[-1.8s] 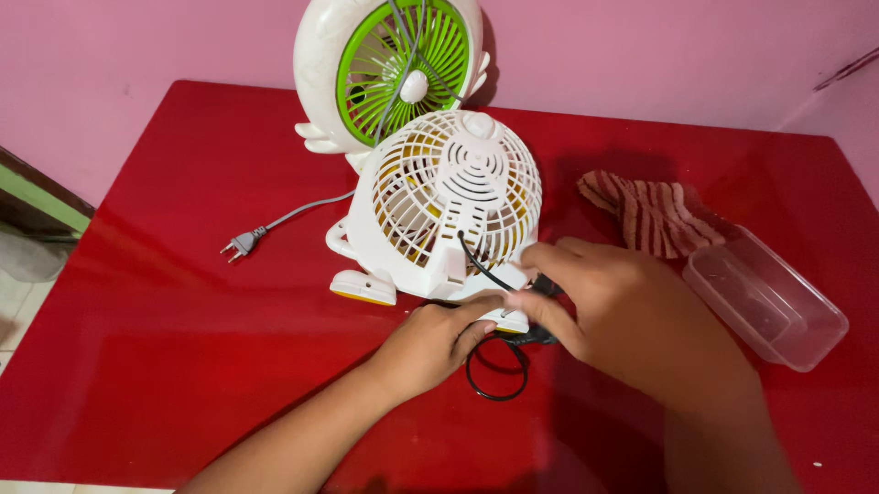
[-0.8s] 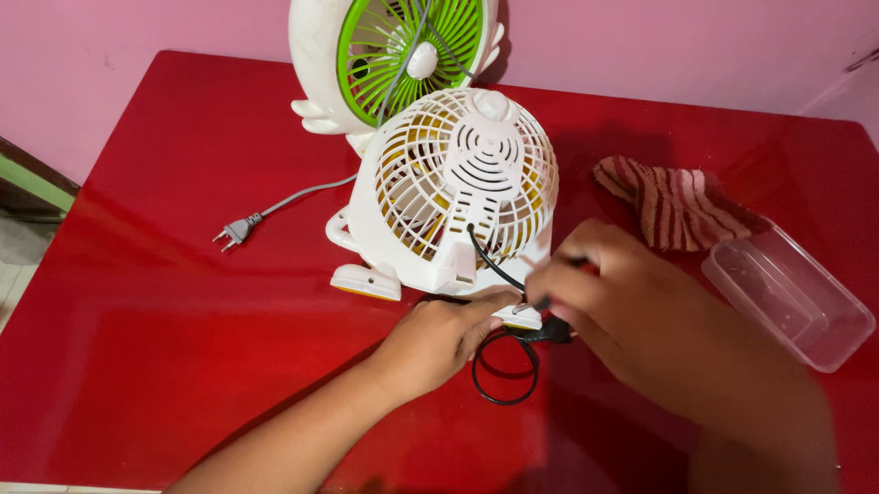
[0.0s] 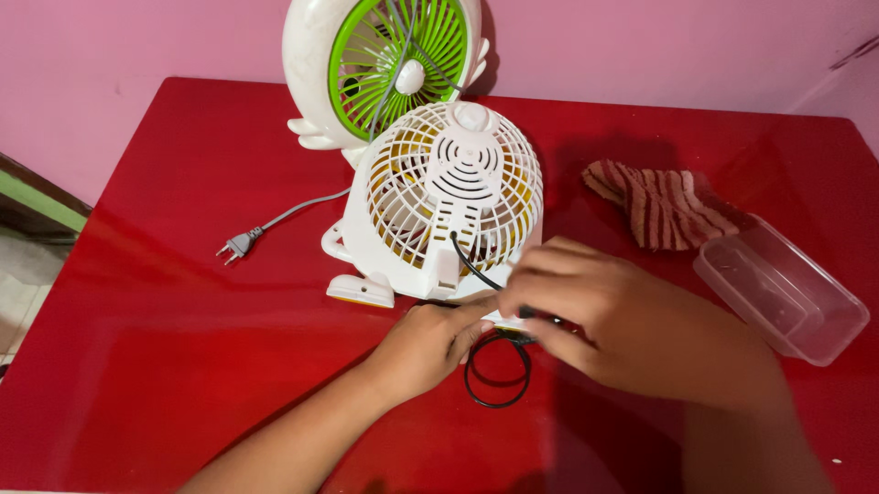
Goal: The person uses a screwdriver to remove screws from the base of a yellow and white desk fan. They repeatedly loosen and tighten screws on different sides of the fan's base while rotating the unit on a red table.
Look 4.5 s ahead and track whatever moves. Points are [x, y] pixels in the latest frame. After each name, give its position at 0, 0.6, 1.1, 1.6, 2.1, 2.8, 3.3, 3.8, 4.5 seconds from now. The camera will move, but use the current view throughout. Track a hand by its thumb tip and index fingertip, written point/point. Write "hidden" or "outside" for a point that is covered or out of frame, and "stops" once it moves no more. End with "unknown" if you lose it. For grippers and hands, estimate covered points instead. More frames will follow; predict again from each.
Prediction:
red and black screwdriver: [538, 314] [545, 294] [548, 276] stops
black power cord with plug: [503, 342] [503, 342] [510, 349] [511, 354] [505, 346] [513, 358] [551, 341] [588, 254] [582, 239]
right hand: [528, 341]/[514, 313] [542, 334]/[535, 236] [546, 353]/[543, 294] [556, 346]/[558, 291] [547, 319]/[547, 293] [553, 304]/[556, 284] [576, 335]/[580, 296] [636, 236]/[641, 223] [591, 224]/[587, 193]

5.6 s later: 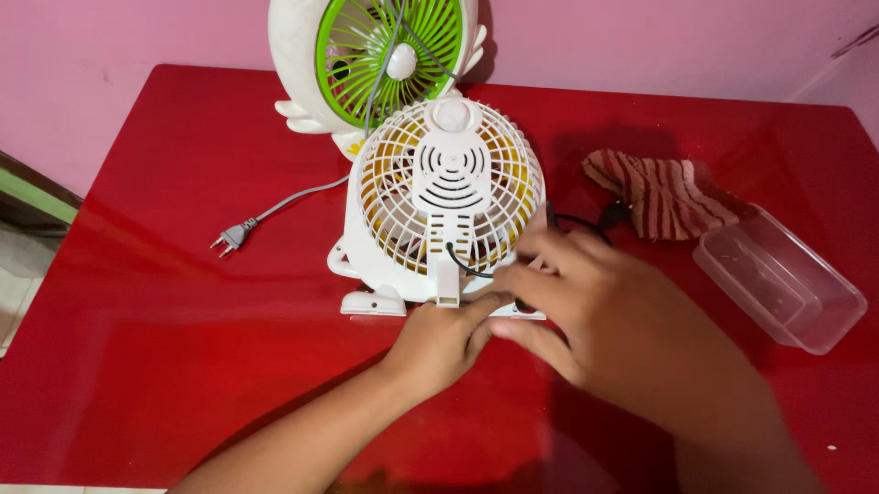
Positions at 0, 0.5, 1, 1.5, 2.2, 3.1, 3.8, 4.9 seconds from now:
red and black screwdriver: [526, 302] [527, 305] [527, 308] [528, 305] [520, 305] [539, 295] [545, 296] [522, 288]
right hand: [512, 333]/[503, 286] [512, 319]/[497, 292] [532, 326]/[513, 301] [527, 335]/[518, 293] [507, 299]/[525, 243] [559, 318]/[536, 273] [573, 326]/[554, 274] [545, 312]/[524, 273]

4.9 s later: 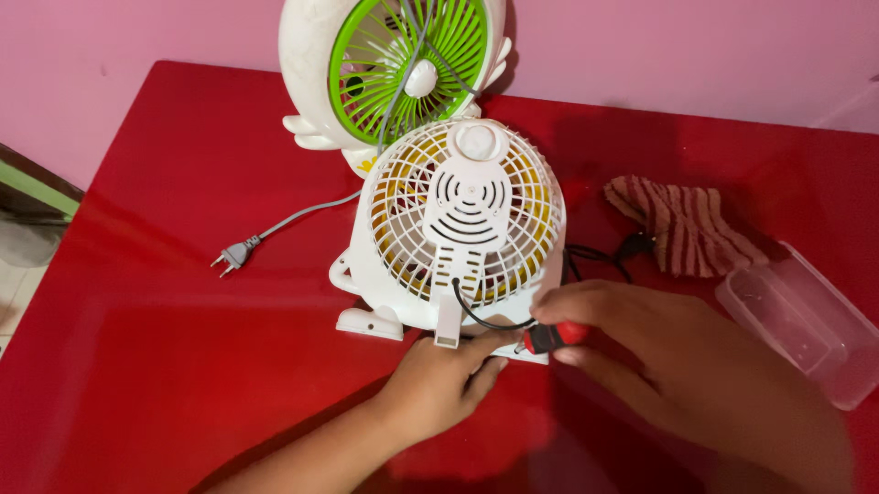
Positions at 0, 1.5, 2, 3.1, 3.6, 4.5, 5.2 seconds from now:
yellow and white desk fan: [457, 231] [462, 241] [460, 248] [452, 246] stops
red and black screwdriver: [547, 338] [547, 381] [543, 341] [563, 362] [553, 354] [562, 341] [555, 339]
left hand: [498, 365]/[516, 334] [535, 372]/[527, 353] [544, 355]/[536, 317] [547, 374]/[639, 366] [557, 405]/[554, 363] [599, 403]/[567, 330] [594, 398]/[568, 322]
right hand: [571, 362]/[547, 317] [571, 390]/[520, 394] [538, 374]/[523, 334] [594, 366]/[590, 216] [540, 401]/[540, 226] [543, 381]/[554, 208] [544, 387]/[546, 208]

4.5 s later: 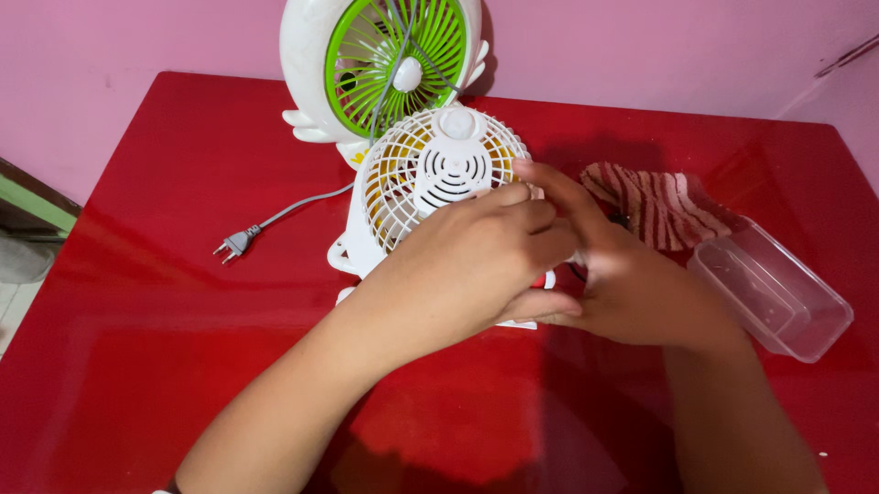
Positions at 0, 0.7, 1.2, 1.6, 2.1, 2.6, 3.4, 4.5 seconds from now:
yellow and white desk fan: [439, 199] [439, 199] [439, 199] [439, 199] [439, 199] [439, 199] [450, 212] [490, 163]
red and black screwdriver: [538, 281] [532, 279] [528, 281] [530, 282] [534, 289] [555, 293] [538, 287] [584, 296]
left hand: [570, 325]/[541, 268] [567, 325]/[543, 265] [543, 311]/[546, 264] [550, 315]/[554, 283] [537, 317]/[562, 295] [575, 309]/[541, 247] [465, 288]/[426, 271] [494, 228]/[498, 213]
right hand: [524, 322]/[529, 170] [525, 324]/[521, 167] [534, 325]/[522, 177] [534, 331]/[524, 170] [544, 318]/[521, 187] [541, 320]/[534, 188] [522, 301]/[533, 261] [606, 320]/[616, 303]

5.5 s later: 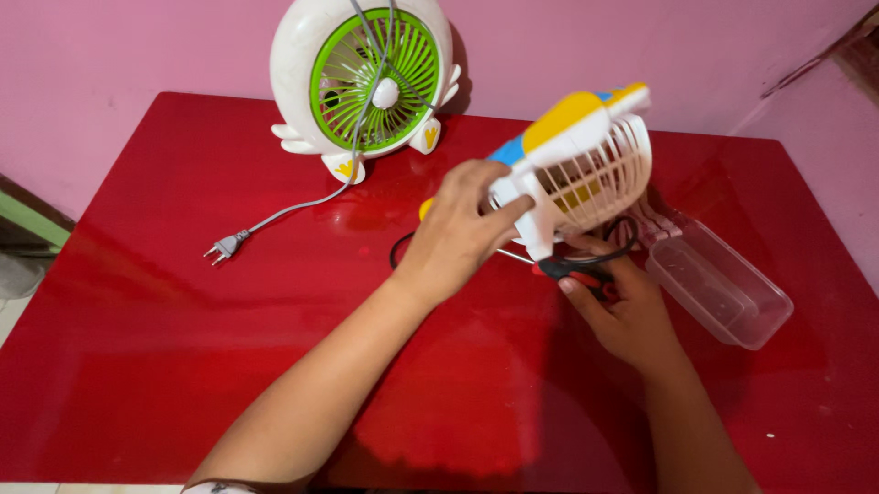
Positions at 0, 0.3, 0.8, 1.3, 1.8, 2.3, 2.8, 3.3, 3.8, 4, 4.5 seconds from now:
yellow and white desk fan: [566, 176] [574, 179] [551, 174] [490, 148] [474, 144] [462, 146] [462, 149] [478, 153] [469, 154] [477, 155] [476, 156]
red and black screwdriver: [556, 268] [556, 270] [576, 259] [542, 273] [541, 268] [537, 268] [539, 269] [535, 278] [531, 277] [529, 276] [524, 284]
left hand: [514, 237]/[531, 199] [509, 222]/[484, 165] [489, 241]/[452, 223] [447, 228]/[419, 222] [434, 219]/[411, 222] [435, 216]/[411, 224] [434, 223]/[416, 229] [446, 238]/[419, 238] [441, 231]/[417, 234] stops
right hand: [566, 286]/[573, 241] [563, 286]/[566, 248] [573, 270]/[583, 249] [559, 281]/[574, 262] [564, 279]/[580, 263] [560, 278]/[570, 261] [565, 277]/[576, 261] [578, 271]/[569, 261] [570, 277]/[552, 268] [559, 283]/[557, 267] [550, 291]/[547, 270]

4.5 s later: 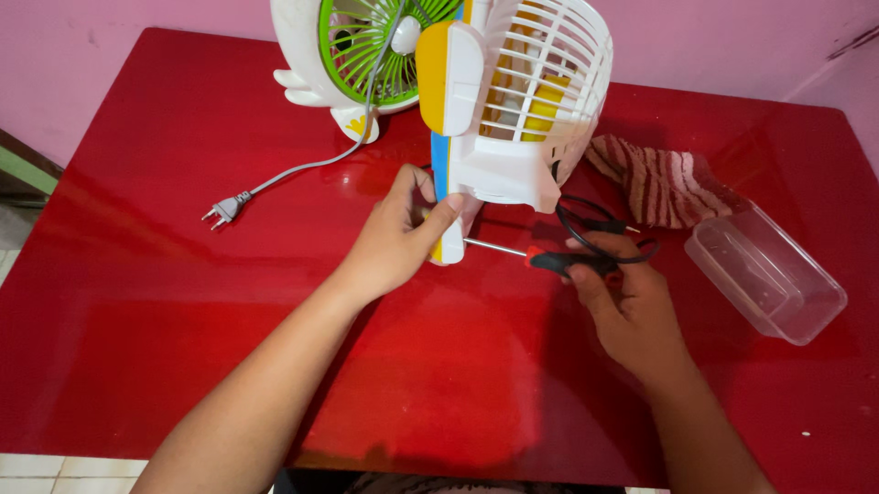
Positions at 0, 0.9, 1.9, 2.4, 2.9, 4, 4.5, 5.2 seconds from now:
yellow and white desk fan: [507, 110] [507, 115] [509, 114] [507, 115] [507, 114] [480, 97] [479, 94] [483, 91]
red and black screwdriver: [549, 261] [541, 272] [542, 261] [551, 259] [559, 258] [590, 276] [689, 312] [797, 312]
small metal screw: hidden hidden hidden hidden [465, 238] [489, 279] [576, 294] [713, 262]
left hand: [456, 200]/[429, 202] [456, 200]/[427, 202] [455, 198]/[426, 202] [455, 200]/[428, 205] [455, 198]/[427, 203] [443, 180]/[421, 194] [447, 172]/[429, 189] [451, 173]/[434, 187]
right hand: [578, 270]/[576, 246] [568, 274]/[561, 252] [572, 275]/[571, 253] [587, 267]/[593, 249] [600, 265]/[609, 247] [636, 269]/[629, 260] [742, 318]/[737, 306] [843, 322]/[840, 318]

